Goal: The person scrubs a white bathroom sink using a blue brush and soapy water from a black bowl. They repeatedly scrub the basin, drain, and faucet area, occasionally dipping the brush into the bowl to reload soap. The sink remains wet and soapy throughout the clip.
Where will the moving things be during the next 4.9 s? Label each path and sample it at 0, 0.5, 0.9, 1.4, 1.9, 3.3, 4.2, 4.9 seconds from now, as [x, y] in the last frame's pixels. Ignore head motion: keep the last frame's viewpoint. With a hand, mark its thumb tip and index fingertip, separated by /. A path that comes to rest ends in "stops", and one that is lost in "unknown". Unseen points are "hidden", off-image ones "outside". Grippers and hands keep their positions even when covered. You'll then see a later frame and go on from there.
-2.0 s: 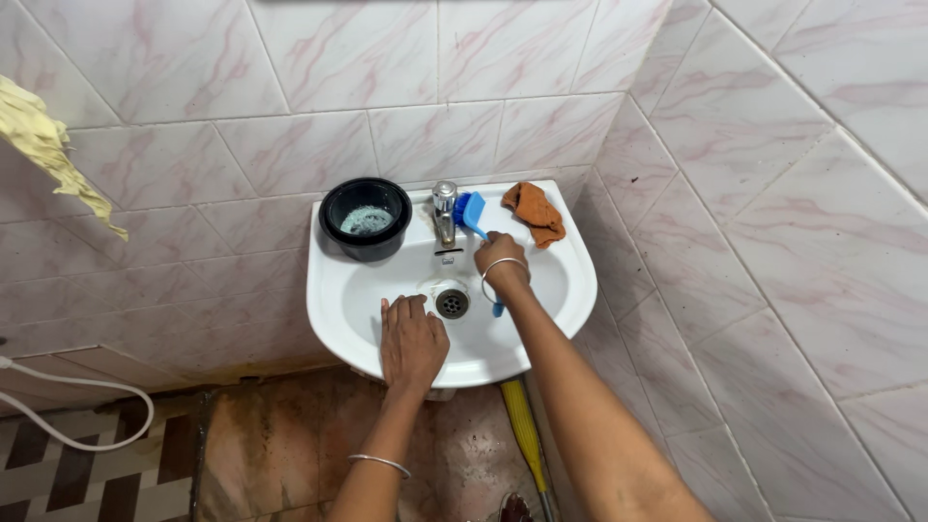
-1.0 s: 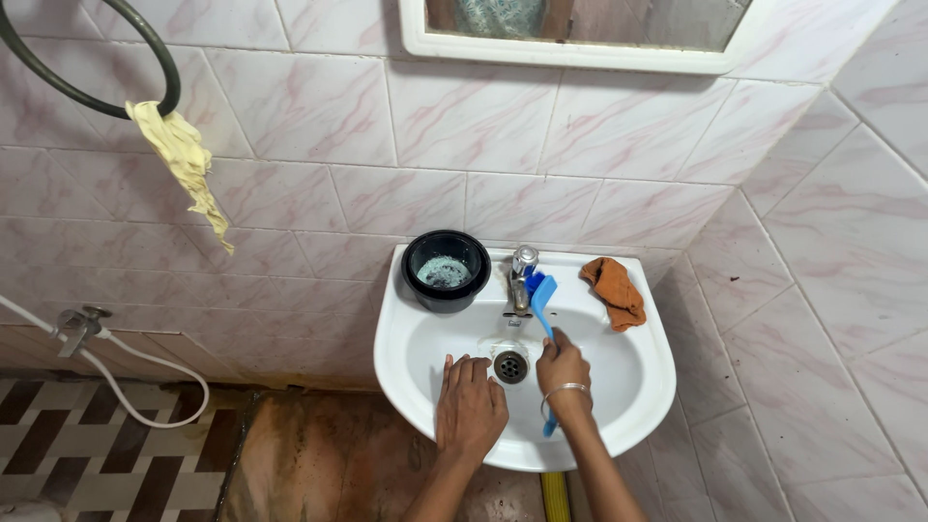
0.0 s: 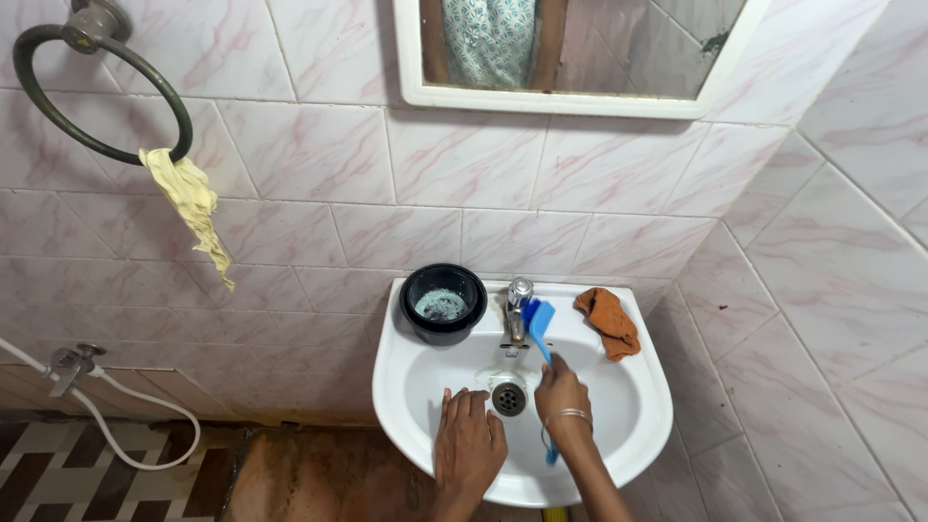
right hand: [548, 368]/[550, 357] [549, 347]/[551, 339] [548, 361]/[550, 353] [542, 375]/[545, 365] [541, 377]/[543, 366] [542, 371]/[543, 365] [547, 344]/[547, 340] [544, 349]/[544, 348]

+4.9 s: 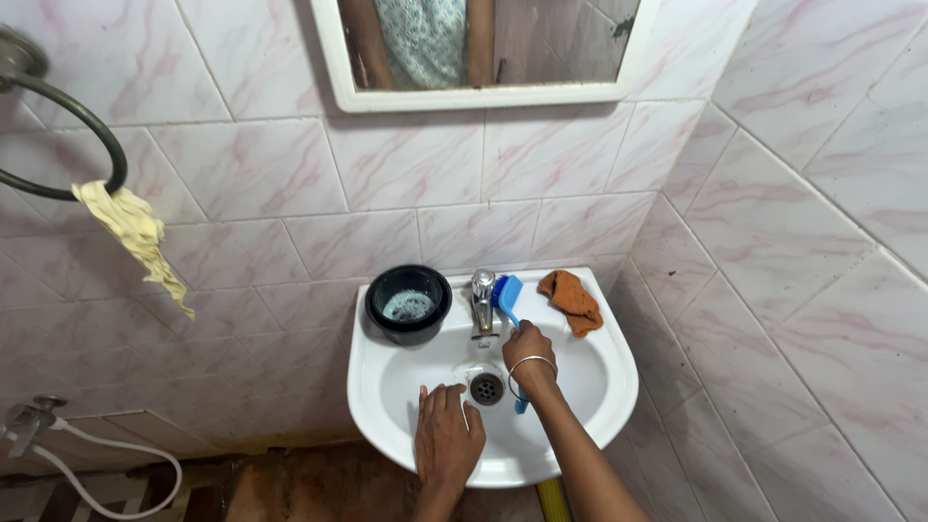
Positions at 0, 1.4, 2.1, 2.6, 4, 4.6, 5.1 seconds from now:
blue scrub brush: [513, 318] [455, 396] [480, 406] [463, 393] [472, 421] [462, 416] [473, 417]
left hand: [467, 403]/[460, 389] [429, 391]/[407, 361] [433, 386]/[412, 371] [429, 385]/[414, 372] [426, 374]/[406, 356] [429, 376]/[408, 358] [431, 376]/[413, 359]
right hand: [516, 331]/[517, 331] [471, 409]/[474, 406] [494, 412]/[497, 412] [484, 398]/[491, 403] [486, 424]/[479, 418] [476, 423]/[470, 417] [486, 427]/[480, 418]

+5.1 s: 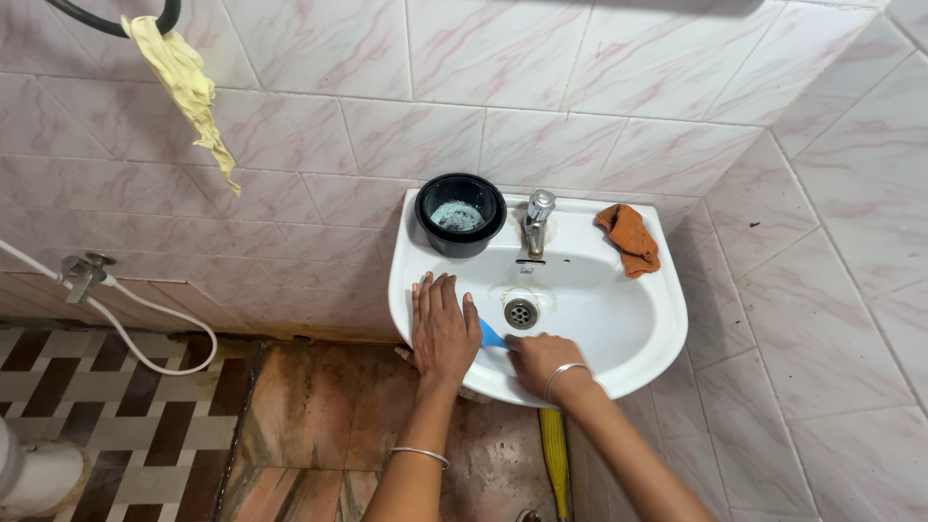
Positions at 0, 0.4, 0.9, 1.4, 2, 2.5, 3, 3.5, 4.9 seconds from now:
blue scrub brush: [502, 344] [532, 364] [503, 348] [488, 334] [489, 336] [519, 359] [546, 365] [506, 335] [463, 212]
left hand: [468, 296]/[451, 276] [465, 297]/[449, 277] [463, 299]/[447, 279] [467, 300]/[452, 280] [468, 300]/[452, 279] [464, 300]/[447, 277] [465, 300]/[449, 277] [466, 301]/[451, 279] [443, 249]/[412, 219]
right hand: [515, 355]/[508, 346] [545, 375]/[537, 364] [514, 357]/[507, 349] [500, 347]/[493, 338] [504, 348]/[495, 341] [536, 369]/[525, 359] [565, 380]/[548, 363] [523, 347]/[518, 346] [470, 214]/[482, 215]

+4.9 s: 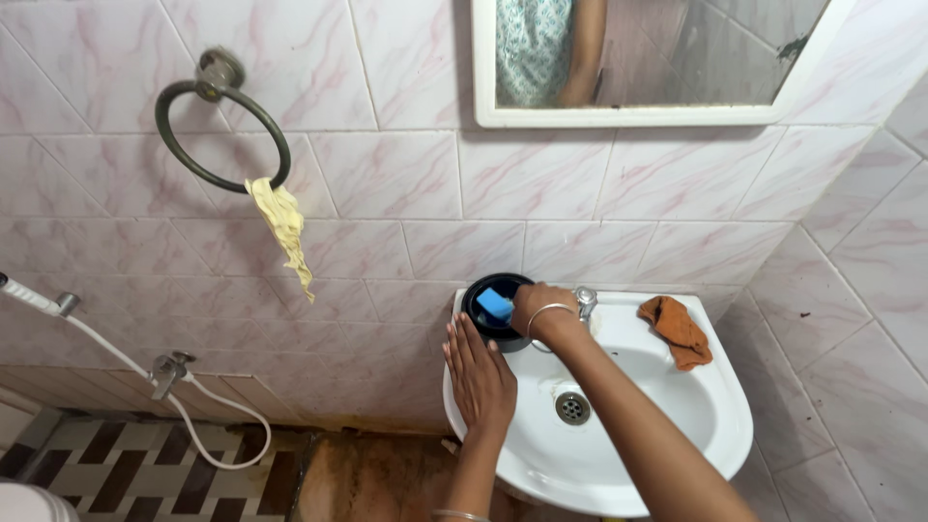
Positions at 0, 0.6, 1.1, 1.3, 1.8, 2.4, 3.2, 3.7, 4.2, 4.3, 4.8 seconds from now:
blue scrub brush: [509, 310] [509, 310] [600, 438] [525, 428] [522, 434] [509, 402] [536, 395] [527, 401] [521, 413] [540, 408] [590, 461]
left hand: [493, 346]/[463, 319] [487, 329]/[462, 299] [477, 366]/[446, 342] [480, 372]/[449, 348] [476, 393]/[456, 351] [474, 391]/[458, 347] [475, 393]/[462, 350] [477, 386]/[461, 353] [482, 381]/[463, 355] stops
right hand: [516, 313]/[527, 313] [521, 311]/[525, 308] [609, 444]/[608, 439] [546, 444]/[534, 431] [536, 436]/[524, 430] [524, 410]/[511, 402] [540, 395]/[538, 393] [538, 404]/[525, 398] [534, 421]/[522, 412] [542, 419]/[534, 407] [595, 476]/[569, 458]

